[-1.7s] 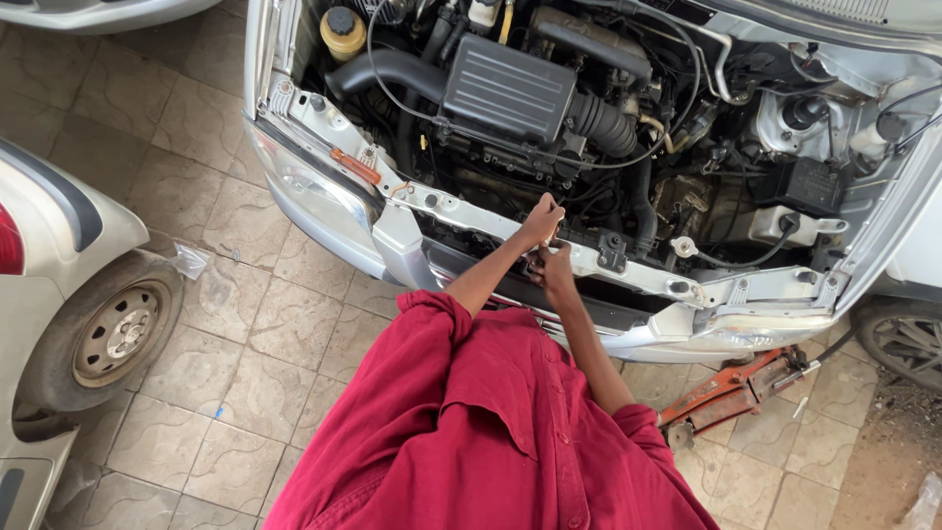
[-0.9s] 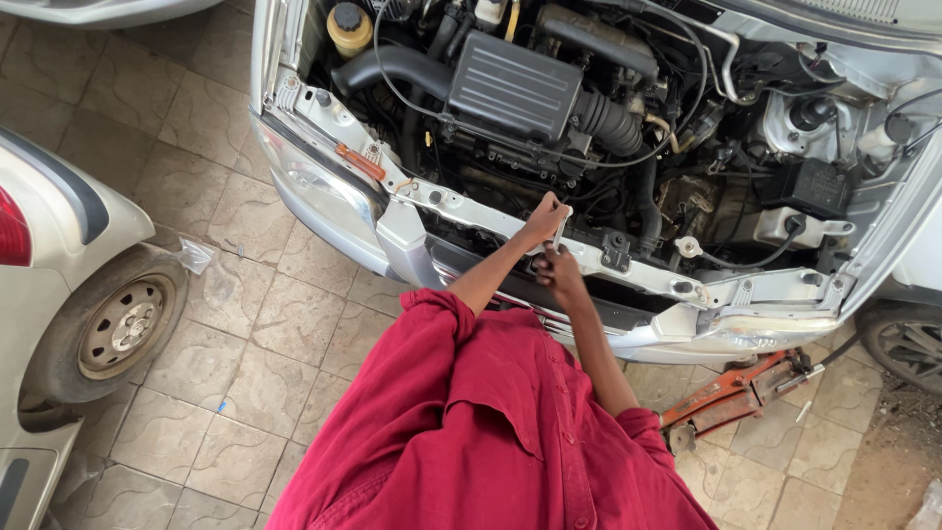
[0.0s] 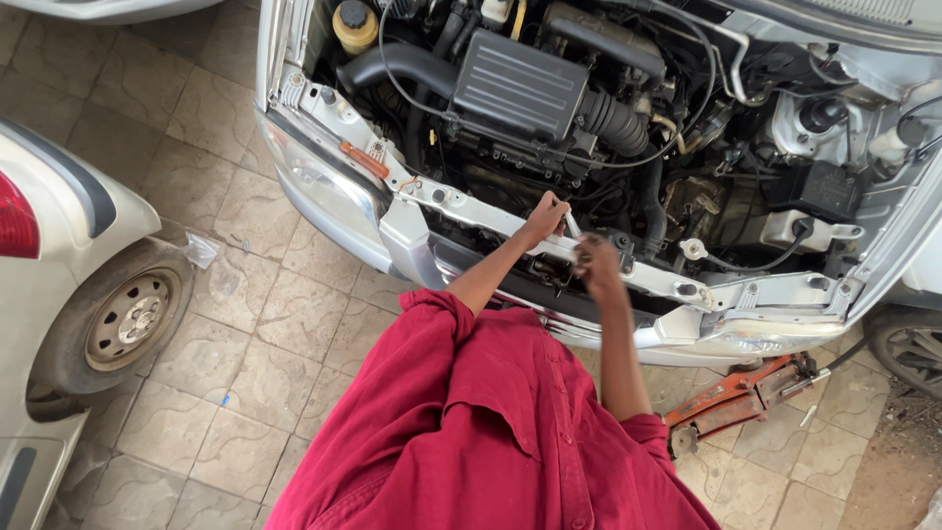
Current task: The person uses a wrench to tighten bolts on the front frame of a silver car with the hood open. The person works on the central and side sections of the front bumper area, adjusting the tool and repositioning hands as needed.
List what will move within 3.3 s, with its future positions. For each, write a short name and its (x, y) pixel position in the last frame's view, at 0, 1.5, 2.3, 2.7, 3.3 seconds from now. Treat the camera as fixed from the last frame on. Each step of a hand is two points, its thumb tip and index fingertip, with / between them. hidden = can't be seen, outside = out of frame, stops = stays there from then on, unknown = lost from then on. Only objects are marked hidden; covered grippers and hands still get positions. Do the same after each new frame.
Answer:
silver open-ended wrench: (575, 233) (643, 440) (838, 404) (821, 373) (794, 323)
small black cable fitting: hidden (547, 217) (583, 259) (610, 263) (610, 267)
left hand: (571, 202)/(562, 208) (559, 225)/(552, 222) (587, 264)/(585, 258) (615, 263)/(610, 255) (619, 263)/(608, 260)
right hand: (581, 237)/(581, 235) (643, 441)/(637, 432) (829, 408)/(820, 401) (784, 339)/(782, 337) (804, 338)/(802, 339)

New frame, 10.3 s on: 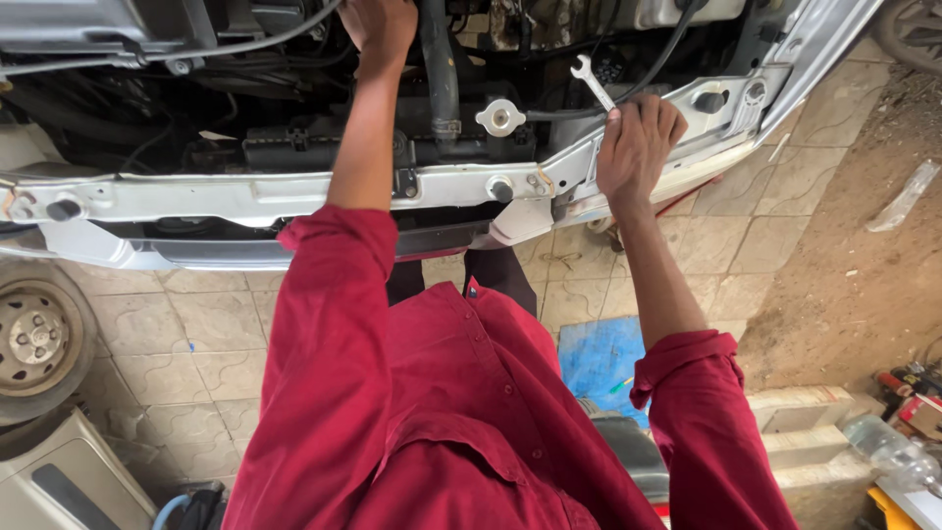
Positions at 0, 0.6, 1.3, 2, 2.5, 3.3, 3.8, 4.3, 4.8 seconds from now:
silver open-ended wrench: (598, 90) (601, 90) (611, 88) (598, 80) (582, 89) (411, 140) (396, 168) (393, 155) (398, 143)
small black cable fitting: hidden hidden hidden outside (365, 106) (386, 117) (373, 101) (361, 99) hidden
right hand: (615, 113)/(617, 118) (617, 113)/(619, 115) (626, 107)/(625, 111) (613, 102)/(618, 102) (598, 111)/(598, 109) (425, 173)/(425, 142) (387, 183)/(388, 150) (395, 167)/(388, 161) (398, 136)/(391, 132)

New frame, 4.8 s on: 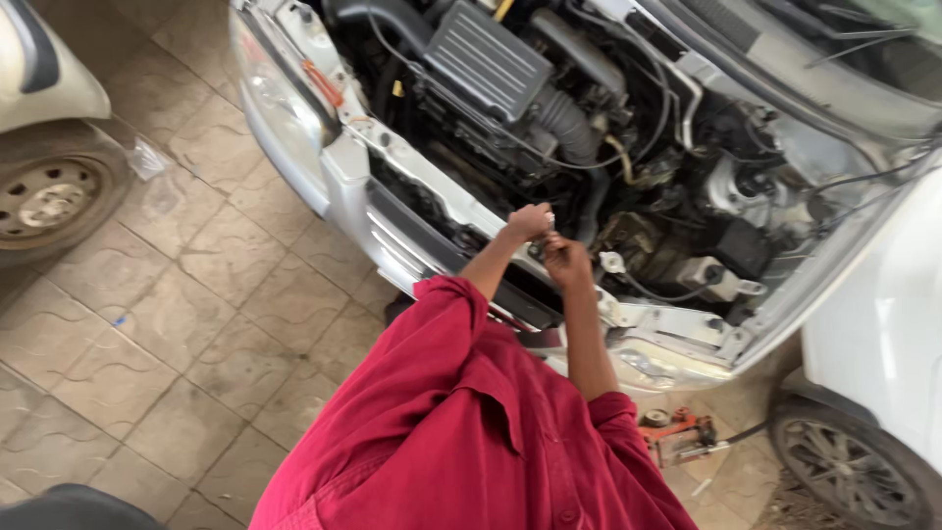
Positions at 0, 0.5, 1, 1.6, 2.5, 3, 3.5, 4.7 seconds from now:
silver open-ended wrench: (551, 236) (555, 239) (554, 222) (590, 216) (583, 216) (581, 220) (583, 217) (583, 234)
right hand: (554, 233)/(553, 228) (554, 240)/(549, 243) (562, 234)/(564, 230) (584, 215)/(588, 213) (577, 210)/(584, 210) (571, 216)/(572, 216) (572, 215)/(571, 214) (598, 243)/(599, 233)

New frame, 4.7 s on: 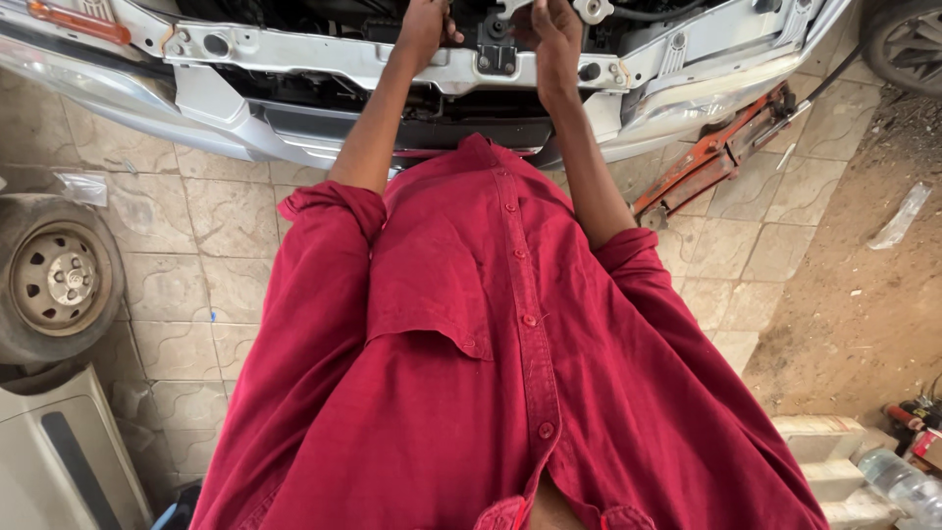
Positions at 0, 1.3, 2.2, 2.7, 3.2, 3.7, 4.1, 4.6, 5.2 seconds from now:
silver open-ended wrench: (515, 6) (470, 12) (461, 15) (463, 6) (460, 8) (465, 11) (458, 18) (455, 27) (460, 13)
right hand: (539, 5)/outside (474, 7)/(473, 15) (463, 12)/(465, 36) (466, 6)/(473, 13) (462, 7)/(462, 29) (464, 6)/(469, 26) (460, 6)/(461, 25) (457, 15)/(447, 29) (450, 1)/(464, 26)

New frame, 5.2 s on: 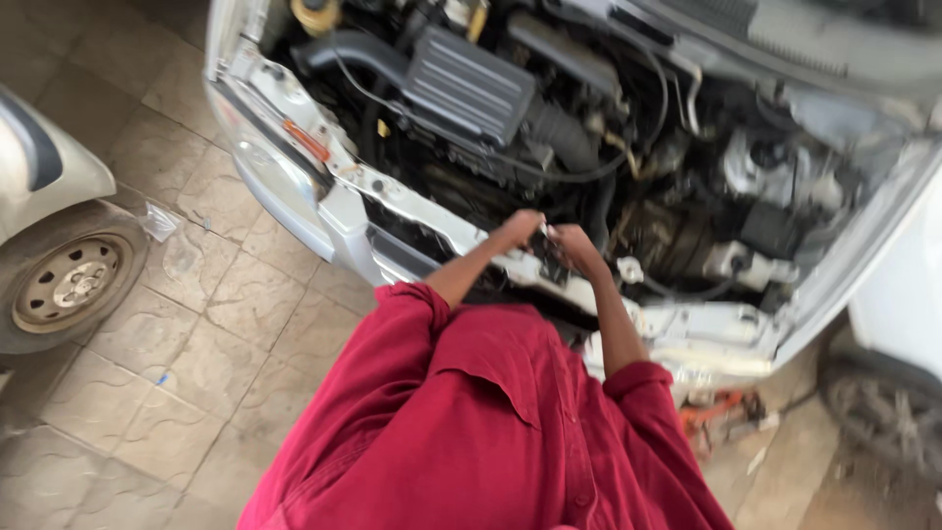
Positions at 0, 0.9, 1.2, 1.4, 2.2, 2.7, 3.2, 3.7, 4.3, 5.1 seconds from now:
silver open-ended wrench: (551, 236) (560, 248) (560, 240) (549, 232) (542, 231) (560, 231) (530, 236) (538, 236) (560, 236) (548, 232)
left hand: (552, 211)/(552, 225) (556, 216)/(559, 231) (553, 208)/(557, 219) (562, 198)/(562, 208) (546, 201)/(545, 215) stops
right hand: (547, 226)/(549, 244) (556, 237)/(551, 246) (564, 240)/(559, 247) (548, 243)/(538, 241) (543, 243)/(543, 233) (570, 236)/(562, 230) (526, 243)/(526, 238) (537, 250)/(545, 239) (569, 244)/(567, 234) (555, 243)/(555, 236)

